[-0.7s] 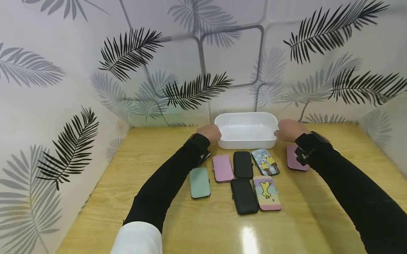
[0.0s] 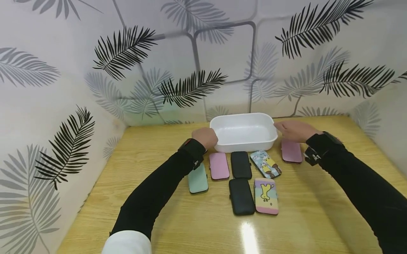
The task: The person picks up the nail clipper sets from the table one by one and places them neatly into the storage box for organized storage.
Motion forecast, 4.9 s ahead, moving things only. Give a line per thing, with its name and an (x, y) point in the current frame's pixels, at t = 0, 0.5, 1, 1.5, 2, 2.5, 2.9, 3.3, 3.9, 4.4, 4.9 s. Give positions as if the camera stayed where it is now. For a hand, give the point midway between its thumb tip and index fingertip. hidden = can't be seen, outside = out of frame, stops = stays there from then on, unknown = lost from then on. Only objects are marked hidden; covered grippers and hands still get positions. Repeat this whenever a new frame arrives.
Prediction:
mauve pink nail clipper case: (291, 151) (288, 150) (269, 120) (258, 134) stops
white-backed cartoon nail clipper case: (318, 153) (318, 153) (318, 153) (318, 152) (318, 151) (318, 150) (311, 144) (261, 119) (243, 133) (243, 136) (242, 137)
right hand: (270, 129) (278, 149) (260, 122) (253, 134) (251, 126) (297, 142) (294, 142) (254, 121) (240, 134) stops

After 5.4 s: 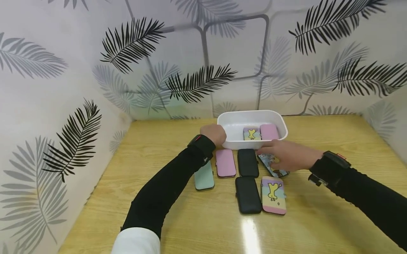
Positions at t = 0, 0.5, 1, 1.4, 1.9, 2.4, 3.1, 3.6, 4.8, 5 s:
blue cartoon nail clipper case: (272, 166) (277, 166) (277, 160) (254, 127) (232, 129) (233, 136) stops
pastel striped cartoon nail clipper case: (273, 195) (273, 195) (273, 195) (273, 195) (273, 195) (273, 195) (273, 195) (273, 195) (268, 130) (265, 126)
right hand: (259, 157) (268, 168) (268, 159) (247, 130) (227, 130) (229, 135) (246, 138) (259, 181) (257, 133) (254, 129)

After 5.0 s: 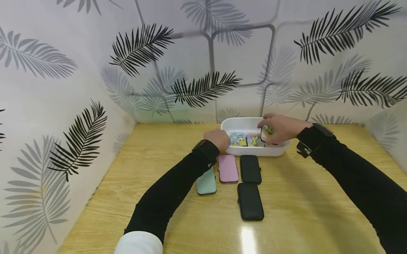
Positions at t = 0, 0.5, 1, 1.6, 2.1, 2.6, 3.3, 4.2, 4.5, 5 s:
pastel striped cartoon nail clipper case: (268, 132) (268, 137) (270, 138) (275, 138) stops
black nail clipper case: (251, 169) (251, 169) (251, 169) (249, 171) (255, 171) (259, 173) (263, 158) (253, 138) (253, 139) (256, 138)
right hand: (258, 135) (259, 142) (257, 137) (246, 165) (251, 175) (256, 176) (255, 159) (247, 141) (247, 141) (266, 125)

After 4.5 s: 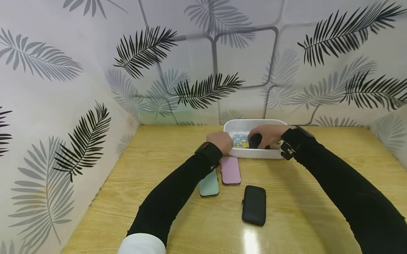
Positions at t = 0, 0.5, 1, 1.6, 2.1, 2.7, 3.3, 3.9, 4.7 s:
black nail clipper case: (254, 205) (254, 205) (254, 205) (257, 207) (260, 202) (250, 143) (244, 140) (248, 141) (255, 141)
left hand: (226, 143) (226, 142) (228, 136) (265, 197) (262, 198) (252, 142) (246, 138) (249, 139) (239, 151)
right hand: (249, 143) (269, 127) (281, 135) stops

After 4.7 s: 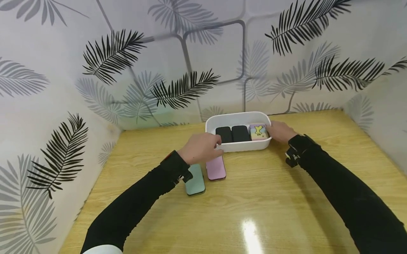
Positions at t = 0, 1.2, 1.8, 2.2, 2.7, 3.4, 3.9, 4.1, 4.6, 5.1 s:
light pink nail clipper case: (216, 167) (228, 167) (252, 131) (257, 127) (264, 131) (260, 129) stops
mint green nail clipper case: (195, 180) (195, 180) (195, 180) (195, 180) (195, 180) (195, 180) (195, 180) (195, 180) (201, 179) (209, 168)
left hand: (221, 147) (233, 163) (252, 130) (256, 128) (263, 130) (252, 124) (223, 147) (215, 161) (203, 177) (213, 163)

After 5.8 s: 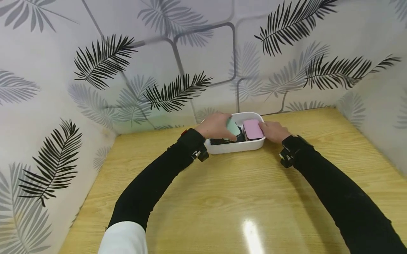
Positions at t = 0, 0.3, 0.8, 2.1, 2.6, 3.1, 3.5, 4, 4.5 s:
black and white plaid nail clipper case: (183, 155) (183, 155) (183, 155) (183, 155) (188, 157) (188, 161) (186, 157) (189, 137) (209, 129)
left hand: (233, 129) (238, 131) (240, 132) (208, 132) (193, 157) (193, 159) (194, 153) (198, 135) (215, 127)

